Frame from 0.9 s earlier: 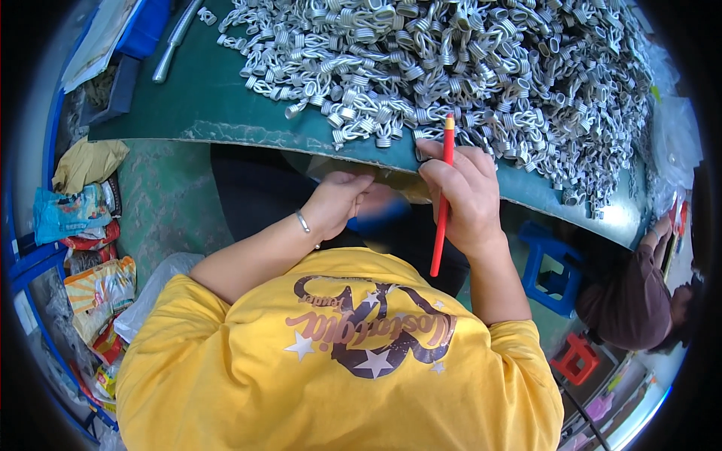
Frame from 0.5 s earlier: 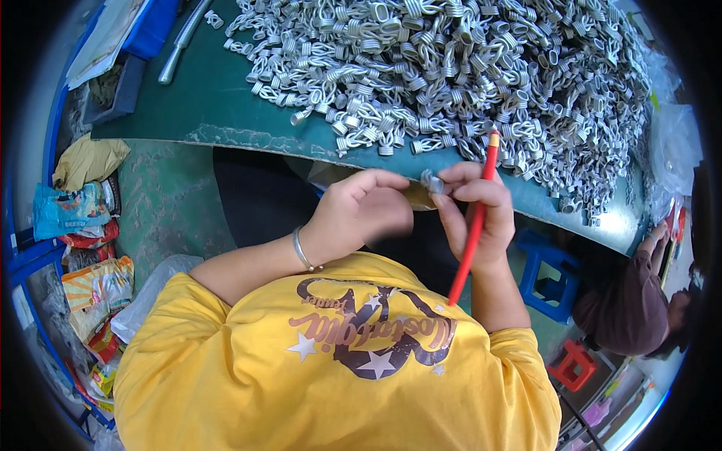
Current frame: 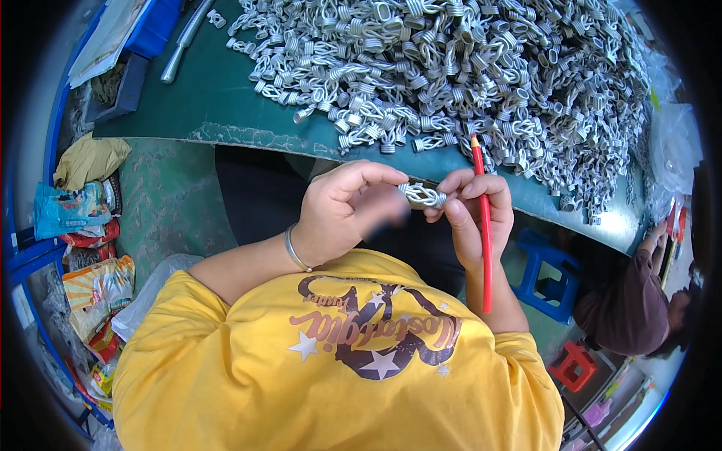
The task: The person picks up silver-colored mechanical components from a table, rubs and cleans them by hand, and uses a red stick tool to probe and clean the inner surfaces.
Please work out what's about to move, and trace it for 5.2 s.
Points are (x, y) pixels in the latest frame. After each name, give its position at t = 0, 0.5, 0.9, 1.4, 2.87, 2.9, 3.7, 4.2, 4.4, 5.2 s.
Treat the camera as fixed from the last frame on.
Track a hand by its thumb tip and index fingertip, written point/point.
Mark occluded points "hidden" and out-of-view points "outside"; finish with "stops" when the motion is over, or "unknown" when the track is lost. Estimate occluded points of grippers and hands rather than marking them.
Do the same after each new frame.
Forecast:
red pencil-like stick tool: (485, 223) (486, 226) (481, 220) (434, 184) (489, 223) (489, 224) (456, 207) (476, 218) (481, 221) (465, 219)
silver twisted metal component: (422, 196) (421, 197) (397, 203) hidden hidden hidden hidden hidden hidden hidden
silver twisted metal component: (433, 142) (433, 142) (433, 142) hidden (420, 212) (417, 217) (408, 177) (416, 194) (417, 191) (398, 198)
left hand: (398, 204)/(400, 177) (398, 207)/(403, 179) (384, 203)/(391, 192) (398, 207)/(406, 193) (399, 213)/(404, 197) (397, 216)/(402, 202) (401, 198)/(404, 173) (399, 205)/(407, 181) (394, 205)/(399, 181) (382, 218)/(378, 194)
right hand: (447, 203)/(468, 191) (432, 215)/(471, 196) (439, 196)/(465, 194) (428, 174)/(427, 160) (434, 228)/(477, 201) (433, 231)/(475, 203) (430, 179)/(442, 185) (432, 199)/(456, 189) (432, 205)/(468, 192) (417, 204)/(440, 195)

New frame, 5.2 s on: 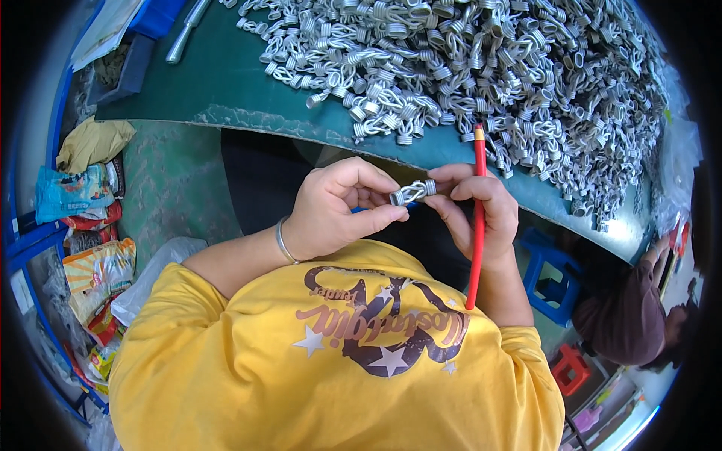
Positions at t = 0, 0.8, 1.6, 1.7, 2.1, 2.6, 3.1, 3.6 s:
red pencil-like stick tool: (479, 218) (505, 223) (504, 219) (504, 218) (498, 217) (517, 211) (513, 213) (486, 207)
silver twisted metal component: (413, 193) (411, 173) (411, 174) (410, 174) (413, 176) (305, 98) (183, 62) (183, 62)
left hand: (394, 212)/(391, 187) (400, 192)/(391, 178) unknown
right hand: (430, 199)/(456, 192) (464, 188)/(469, 181) (456, 185)/(462, 187) (458, 184)/(464, 186) (447, 182)/(453, 184) (484, 180)/(486, 180) (479, 181)/(479, 181) (460, 172)/(450, 160)

